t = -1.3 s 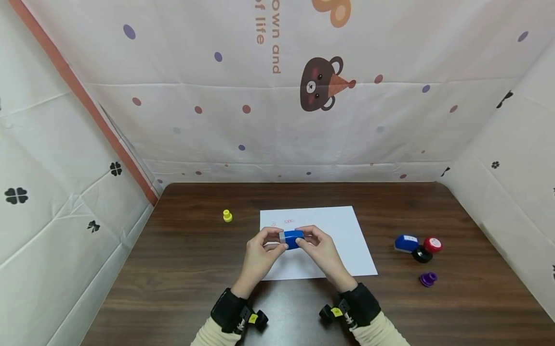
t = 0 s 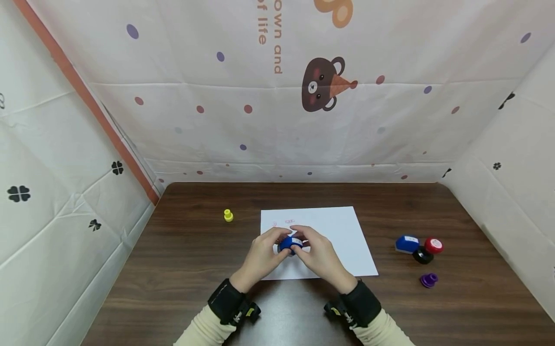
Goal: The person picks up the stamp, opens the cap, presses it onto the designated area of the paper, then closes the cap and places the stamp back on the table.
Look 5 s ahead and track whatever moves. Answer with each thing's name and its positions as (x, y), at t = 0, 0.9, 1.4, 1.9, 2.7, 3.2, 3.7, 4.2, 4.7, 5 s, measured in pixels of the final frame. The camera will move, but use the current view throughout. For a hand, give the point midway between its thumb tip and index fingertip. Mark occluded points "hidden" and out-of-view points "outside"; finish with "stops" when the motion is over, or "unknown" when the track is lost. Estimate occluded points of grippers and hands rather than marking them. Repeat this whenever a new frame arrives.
blue rectangular stamp: (291, 244) (245, 229) (216, 227) (211, 224) stops
small purple stamp: (428, 281) (428, 281) (428, 281) (428, 281) (428, 281) (428, 281) (428, 281) (428, 278) (417, 269) (392, 249)
left hand: (292, 244) (243, 230) (211, 228) (207, 226) (209, 221) (231, 226) (249, 234) (253, 234) (257, 234) (264, 232)
right hand: (293, 240) (319, 243) (334, 245) (347, 247) (397, 255) (424, 265) (431, 274) (431, 279) (420, 270) (395, 250)

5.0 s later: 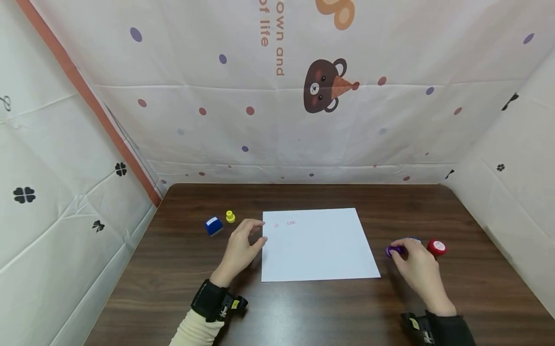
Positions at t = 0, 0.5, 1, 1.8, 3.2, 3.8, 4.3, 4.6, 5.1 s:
small purple stamp: (395, 251) (347, 235) (319, 230) (305, 231) (319, 228) (315, 219) (312, 216) stops
purple stamp cap: hidden (342, 236) (314, 231) (299, 232) (275, 231) (273, 237) stops
left hand: (266, 234) (281, 231) (299, 232) (302, 234) (277, 234) (276, 240) stops
right hand: (397, 252) (352, 236) (323, 230) (308, 232) (322, 229) (316, 219) (311, 217) stops

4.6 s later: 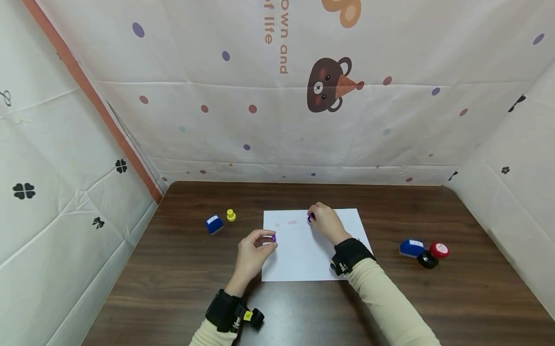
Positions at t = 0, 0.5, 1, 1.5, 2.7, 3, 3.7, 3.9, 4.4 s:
small purple stamp: (311, 218) (311, 219) (311, 219) (310, 219) (312, 218) (317, 216) (315, 222) (310, 229) (300, 238)
purple stamp cap: (274, 238) (274, 239) (275, 240) (276, 240) (274, 241) (274, 240) (281, 238) (286, 239) (293, 238)
right hand: (312, 218) (312, 219) (312, 220) (312, 219) (313, 219) (318, 216) (316, 222) (311, 229) (304, 239)

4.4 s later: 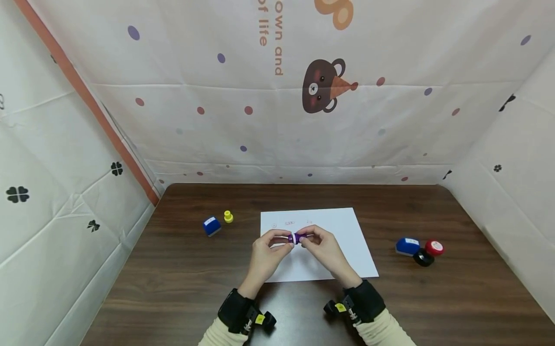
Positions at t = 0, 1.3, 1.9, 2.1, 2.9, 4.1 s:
small purple stamp: (297, 238) (295, 241) (294, 244) (291, 244) (252, 220) (246, 220)
left hand: (294, 241) (294, 244) (298, 247) (296, 246) (257, 222) (250, 221)
right hand: (301, 239) (297, 242) (294, 242) (293, 241) (318, 238) (340, 245)

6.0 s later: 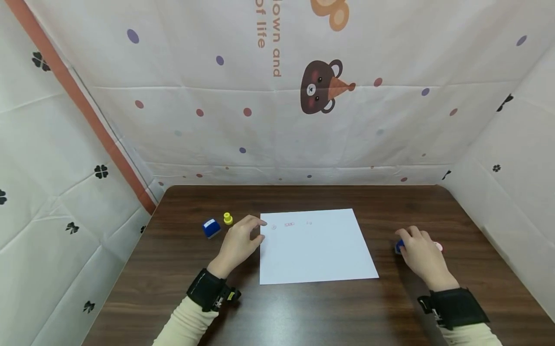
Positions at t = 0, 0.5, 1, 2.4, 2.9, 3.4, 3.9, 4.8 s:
blue rectangular stamp: (401, 247) (401, 246) (382, 236) (313, 235) (310, 236) (316, 236) (324, 233) (327, 219)
clear stamp cap: hidden hidden (376, 240) (303, 235) (299, 235) (290, 235) (276, 232) (275, 234)
left hand: (266, 233) (266, 234) (272, 233) (302, 234) (304, 236) (294, 235) (279, 232) (278, 235)
right hand: (404, 243) (407, 244) (387, 237) (317, 233) (313, 235) (320, 235) (330, 230) (328, 216)

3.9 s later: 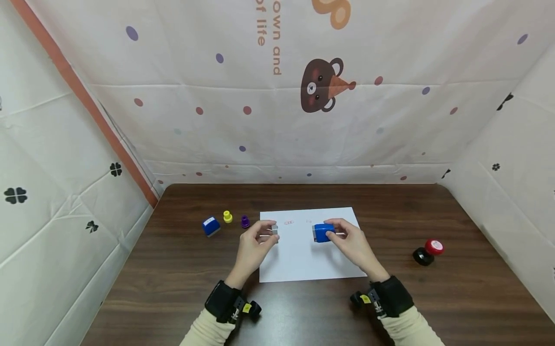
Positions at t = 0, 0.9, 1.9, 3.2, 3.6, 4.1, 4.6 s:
blue rectangular stamp: (323, 233) (327, 218) stops
right hand: (329, 230) (327, 216) stops

